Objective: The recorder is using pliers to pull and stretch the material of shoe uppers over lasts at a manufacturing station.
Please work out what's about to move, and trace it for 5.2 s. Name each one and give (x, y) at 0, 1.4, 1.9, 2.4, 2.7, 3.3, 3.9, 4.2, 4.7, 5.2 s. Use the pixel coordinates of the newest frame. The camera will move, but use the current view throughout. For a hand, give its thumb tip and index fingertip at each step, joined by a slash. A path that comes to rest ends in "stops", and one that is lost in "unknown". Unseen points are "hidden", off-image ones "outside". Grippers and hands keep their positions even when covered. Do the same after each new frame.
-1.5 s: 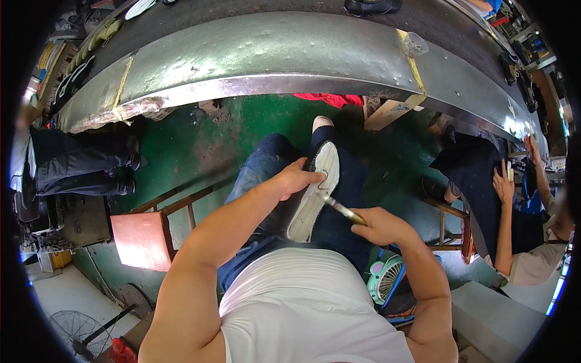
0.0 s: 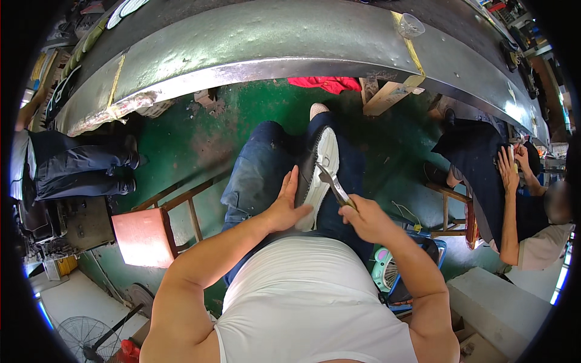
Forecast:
metal lasting pliers: (337, 189) (362, 137) hidden hidden hidden (345, 139) (343, 169) (347, 166) (354, 173) (300, 205)
black shoe with white insole on a last: (318, 177) outside outside stops
black shoe with white insole on a last: hidden outside outside outside outside outside (250, 20) (248, 31) (289, 167) (284, 182)
black shoe with white insole on a last: hidden outside outside outside outside outside (198, 13) (204, 23) stops
left hand: (309, 209)/(292, 166) outside outside outside outside outside (249, 41)/(229, 11) (283, 13)/(266, 1) (288, 145)/(274, 100) (281, 154)/(280, 124)
right hand: (339, 213)/(345, 216) (359, 165)/(346, 179) (354, 138)/(338, 158) (345, 116)/(331, 137) (350, 124)/(337, 144) (344, 163)/(330, 176) (338, 174)/(328, 184) (338, 174)/(327, 183) (340, 194)/(337, 187) (319, 201)/(307, 198)

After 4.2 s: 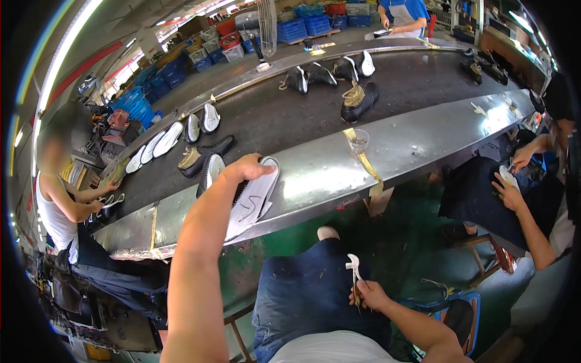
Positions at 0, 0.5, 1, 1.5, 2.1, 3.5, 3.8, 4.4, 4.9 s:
metal lasting pliers: (355, 278) (350, 286) (299, 317) (311, 284) (326, 333) (326, 333) (326, 333) (352, 328) (368, 324)
black shoe with white insole on a last: (252, 198) (302, 295) (303, 304) (306, 295) (303, 287) (327, 297) (322, 285) (321, 274) (326, 298)
left hand: (274, 170)/(260, 158) (303, 277)/(286, 247) (301, 284)/(296, 262) (299, 271)/(297, 252) (318, 294)/(287, 265) (317, 274)/(336, 275) (314, 284)/(319, 262) (326, 273)/(318, 254) (316, 299)/(324, 291)
right hand: (359, 282)/(352, 292) (360, 299)/(357, 294) (334, 310)/(327, 310) (333, 280)/(332, 272) (360, 285)/(345, 309) (338, 320)/(330, 278) (331, 301)/(327, 265) (374, 333)/(371, 315) (397, 329)/(387, 318)

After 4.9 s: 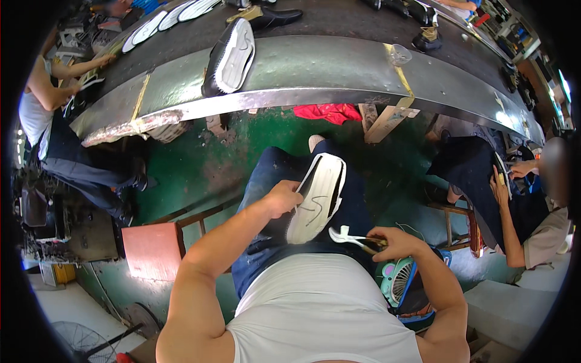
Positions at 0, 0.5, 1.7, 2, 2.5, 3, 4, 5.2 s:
metal lasting pliers: (356, 240) (336, 215) (333, 212) (333, 220) (347, 196) (348, 181) (374, 203) (352, 190)
black shoe with white insole on a last: (315, 199) (327, 199) (329, 198) (330, 196) (331, 195) (331, 195) (327, 177) (328, 191)
left hand: (300, 200)/(310, 193) (312, 228)/(304, 194) (313, 232)/(304, 191) (305, 194)/(306, 191) (320, 205)/(326, 183) (323, 211)/(333, 190) (336, 184)/(336, 129) (317, 183)/(311, 190)
right hand: (377, 256)/(367, 241) (353, 227)/(350, 213) (348, 228)/(348, 219) (340, 236)/(341, 223) (355, 214)/(357, 202) (350, 198)/(355, 196) (364, 224)/(363, 219) (359, 216)/(357, 210)

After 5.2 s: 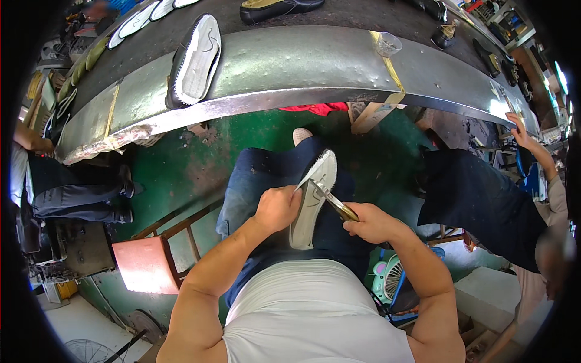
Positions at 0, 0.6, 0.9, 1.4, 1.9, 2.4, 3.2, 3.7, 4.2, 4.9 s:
metal lasting pliers: (336, 203) (325, 188) (314, 200) (320, 211) (343, 174) (339, 198) (325, 222) (332, 232) (332, 202) (337, 210)
black shoe with white insole on a last: (312, 198) (310, 201) (299, 199) (304, 196) (309, 199) (303, 199) (306, 202) (311, 198) (308, 197) (306, 101)
left hand: (299, 191)/(294, 198) (295, 173)/(308, 183) (286, 179)/(295, 177) (304, 179)/(303, 171) (313, 178)/(309, 174) (313, 181)/(309, 176) (309, 194)/(307, 183) (311, 197)/(295, 174) (306, 219)/(285, 189) (278, 143)/(271, 99)
right hand: (346, 225)/(343, 218) (338, 204)/(349, 201) (318, 215)/(323, 214) (315, 218)/(312, 224) (347, 182)/(342, 193) (346, 218)/(349, 219) (333, 236)/(338, 233) (340, 246)/(344, 245) (336, 225)/(338, 228) (342, 218)/(335, 226)

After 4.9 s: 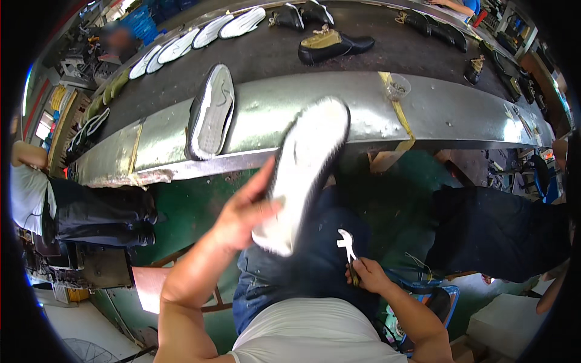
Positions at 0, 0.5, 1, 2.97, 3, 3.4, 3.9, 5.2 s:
metal lasting pliers: (350, 254) (352, 250) (351, 249) (333, 199) (343, 193) (336, 252) (336, 252) (324, 234)
black shoe with white insole on a last: (300, 174) (282, 34) (299, 48) stops
black shoe with white insole on a last: (211, 112) (214, 112) (217, 112) (314, 247) (316, 247) (307, 242) (310, 246) (305, 244)
left hand: (281, 206)/(277, 159) (281, 48)/(273, 37) (224, 111)/(202, 84) (320, 232)/(324, 204) (319, 233)/(325, 206) (304, 217)/(305, 197) (309, 232)/(307, 200) (298, 221)/(299, 201)
right hand: (353, 262)/(347, 269) (357, 255)/(347, 266) (357, 252)/(346, 263) (338, 226)/(338, 203) (339, 223)/(339, 202) (334, 268)/(333, 265) (331, 269)/(328, 267) (323, 250)/(326, 250)

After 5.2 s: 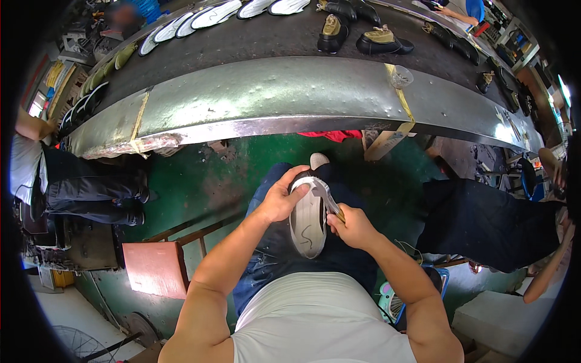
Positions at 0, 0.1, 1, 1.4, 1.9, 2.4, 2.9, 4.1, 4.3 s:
metal lasting pliers: (330, 202) (327, 200) (365, 257) (349, 225) (362, 194) (363, 234) (329, 240) (359, 198) (347, 207)
black shoe with white insole on a last: (309, 215) (308, 214) (324, 242) (326, 238) (324, 214) (322, 224) (323, 224) (325, 221) (327, 220)
left hand: (308, 188)/(309, 169) (307, 187)/(308, 169) (322, 274)/(331, 256) (324, 267)/(332, 249) (316, 210)/(314, 192) (315, 240)/(313, 211) (304, 210)/(309, 214) (324, 226)/(333, 206) (321, 235)/(329, 216)
right hand: (329, 218)/(332, 218) (326, 215)/(329, 214) (336, 249)/(343, 236) (337, 237)/(339, 225) (337, 215)/(351, 199) (358, 252)/(356, 244) (336, 255)/(338, 248) (362, 213)/(360, 210) (352, 219)/(358, 216)

